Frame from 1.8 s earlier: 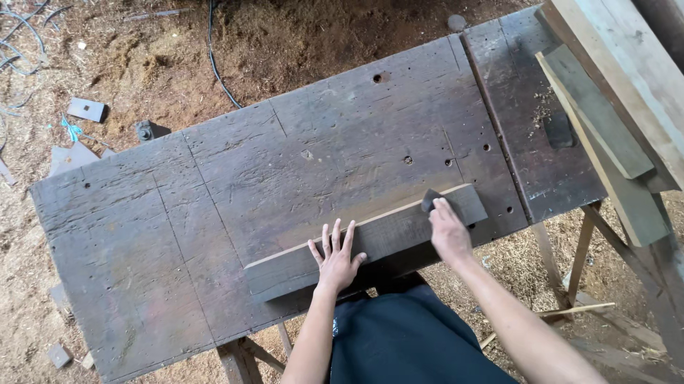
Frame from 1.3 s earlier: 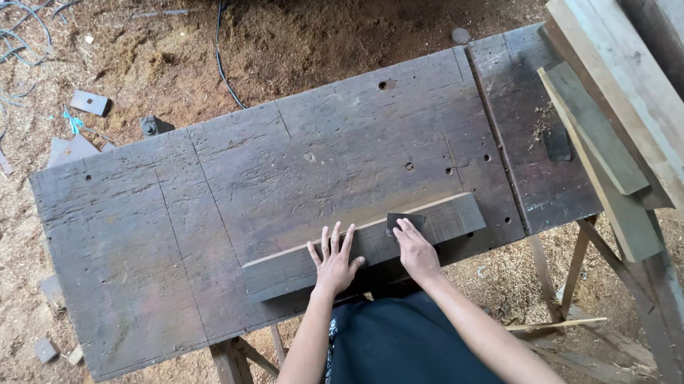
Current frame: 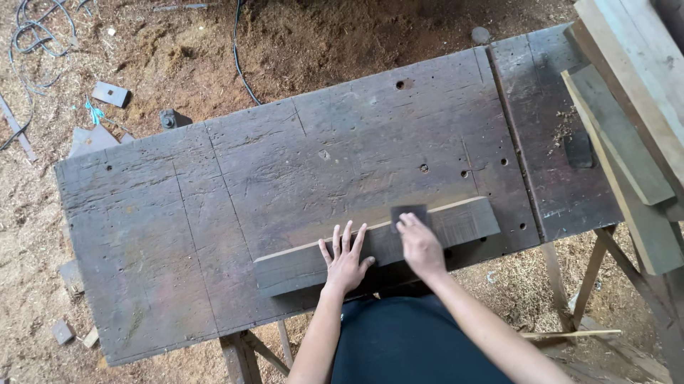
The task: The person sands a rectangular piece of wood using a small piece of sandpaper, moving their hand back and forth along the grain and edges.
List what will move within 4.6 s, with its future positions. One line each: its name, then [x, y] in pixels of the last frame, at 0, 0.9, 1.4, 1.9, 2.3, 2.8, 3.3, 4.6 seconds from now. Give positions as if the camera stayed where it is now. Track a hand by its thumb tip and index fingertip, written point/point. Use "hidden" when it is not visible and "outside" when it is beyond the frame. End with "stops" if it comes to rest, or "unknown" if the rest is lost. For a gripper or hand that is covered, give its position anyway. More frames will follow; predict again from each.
small dark piece of sandpaper: [408, 218] [427, 214] [456, 206] [442, 208] [465, 204] [446, 212] [423, 229] [450, 201]
right hand: [408, 231]/[404, 223] [423, 230]/[419, 220] [442, 218]/[441, 211] [436, 221]/[435, 212] [456, 213]/[451, 201] [436, 222]/[431, 213] [434, 247]/[421, 232] [447, 212]/[438, 211]

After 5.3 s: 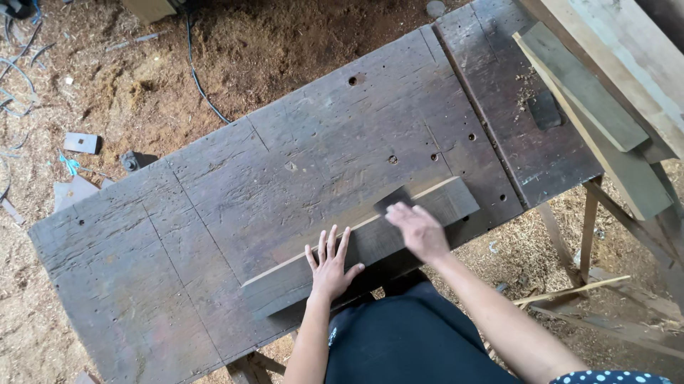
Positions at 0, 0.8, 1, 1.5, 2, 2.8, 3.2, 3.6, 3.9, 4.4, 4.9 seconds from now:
small dark piece of sandpaper: [394, 205] [423, 186] [408, 195] [396, 210] [433, 191] [420, 204] [431, 204] [428, 213] [415, 228] [429, 218] [464, 205]
right hand: [405, 222]/[390, 215] [423, 204]/[414, 203] [407, 212]/[397, 209] [403, 225]/[386, 215] [431, 203]/[420, 199] [426, 218]/[415, 211] [433, 217]/[423, 209] [431, 226]/[422, 218] [409, 247]/[404, 236] [428, 230]/[423, 226] [450, 222]/[445, 208]

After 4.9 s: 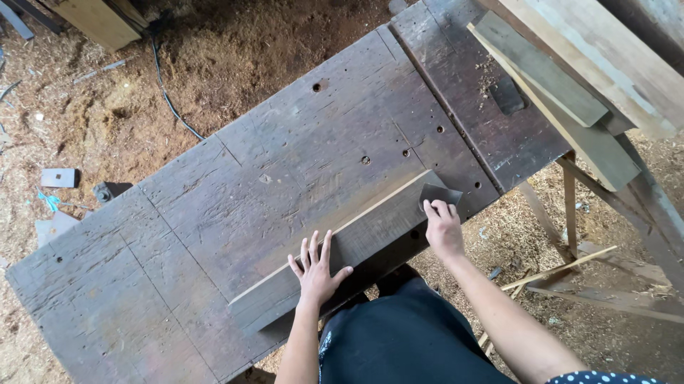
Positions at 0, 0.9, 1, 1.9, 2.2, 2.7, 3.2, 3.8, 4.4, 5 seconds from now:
long grey-brown wooden plank: [342, 251] [338, 250] [338, 249] [345, 249] [349, 249] [346, 248] [347, 247] [340, 238] [334, 233] [336, 233]
small dark piece of sandpaper: [439, 198] [434, 202] [401, 221] [389, 208] [409, 196] [373, 221] [375, 229] [362, 215] [370, 204] [424, 170]
left hand: [353, 272]/[328, 234] [342, 282]/[324, 231] [342, 281]/[325, 231] [338, 281]/[332, 231] [341, 283]/[334, 229] [338, 282]/[332, 228] [338, 280]/[332, 228] [339, 258]/[328, 226] [324, 253]/[327, 224] [328, 253]/[327, 222]
right hand: [428, 217]/[422, 204] [419, 216]/[416, 203] [399, 235]/[393, 222] [378, 217]/[374, 217] [390, 199]/[391, 185] [357, 236]/[358, 224] [365, 254]/[362, 236] [360, 243]/[347, 218] [362, 226]/[357, 212] [409, 179]/[407, 172]

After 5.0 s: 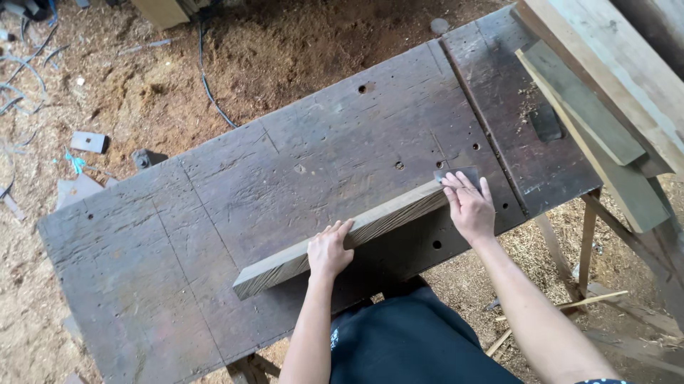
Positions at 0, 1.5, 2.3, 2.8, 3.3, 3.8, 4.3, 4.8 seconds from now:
small dark piece of sandpaper: [457, 180] [454, 198] [461, 190] [416, 218] [404, 225] [440, 201] [450, 198] [404, 226]
left hand: [346, 250]/[350, 220] [353, 268]/[348, 221] [355, 266]/[349, 221] [357, 266]/[352, 221] [360, 266]/[351, 219] [362, 268]/[346, 219] stops
right hand: [441, 187]/[439, 181] [438, 201]/[437, 204] [438, 192]/[441, 199] [405, 230]/[404, 230] [398, 238]/[396, 234] [429, 206]/[429, 208] [430, 203]/[430, 205] [400, 241]/[400, 238]

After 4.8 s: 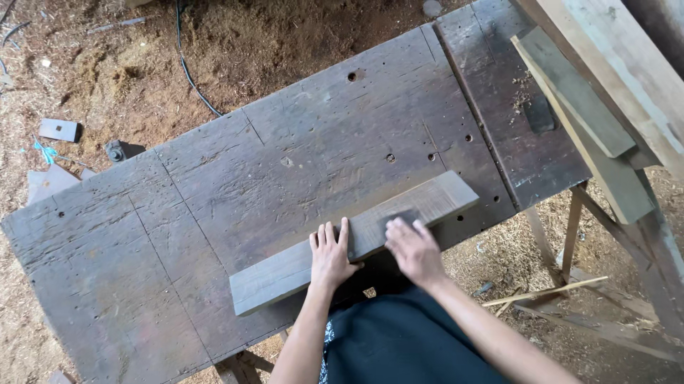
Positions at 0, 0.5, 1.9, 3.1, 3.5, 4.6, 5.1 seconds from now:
long grey-brown wooden plank: [356, 239] [354, 244] [369, 238] [368, 235] [364, 235] [361, 214] [360, 211]
small dark piece of sandpaper: [400, 222] [419, 216] [415, 194] [356, 218] [349, 238] [389, 190] [338, 216]
left hand: [361, 267]/[343, 218] [350, 269]/[345, 220] [347, 275]/[331, 229] [342, 274]/[323, 229] [339, 275]/[318, 225] [316, 246]/[313, 225] [314, 251]/[308, 231]
right hand: [395, 237]/[395, 233] [407, 225]/[406, 217] [405, 214]/[404, 206] [353, 235]/[349, 222] [352, 246]/[350, 234] [368, 204]/[368, 195] [338, 233]/[338, 217]

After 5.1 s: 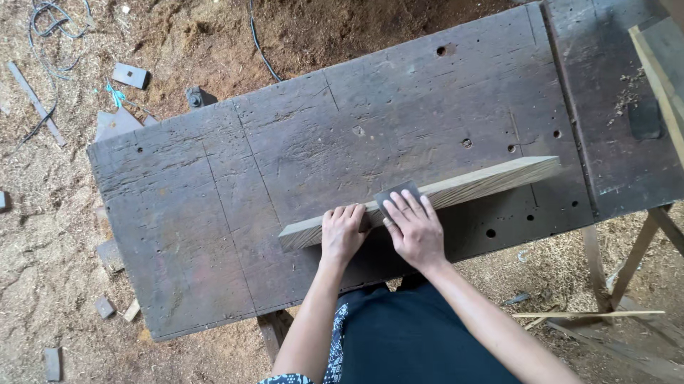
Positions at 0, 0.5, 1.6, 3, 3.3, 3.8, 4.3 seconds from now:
small dark piece of sandpaper: [399, 199] [438, 183] [342, 205] [362, 207] [377, 205] [348, 210] [336, 227]
left hand: [364, 231]/[363, 211] [342, 234]/[327, 215] [323, 239]/[307, 216] [311, 249]/[299, 225] [312, 253]/[299, 227] [311, 244]/[306, 221] [316, 244]/[315, 212]
right hand: [397, 217]/[398, 200] [424, 190]/[427, 190] [337, 221]/[336, 204] [347, 223]/[349, 215] [363, 212]/[375, 216] [339, 217]/[346, 216] [333, 241]/[334, 231]

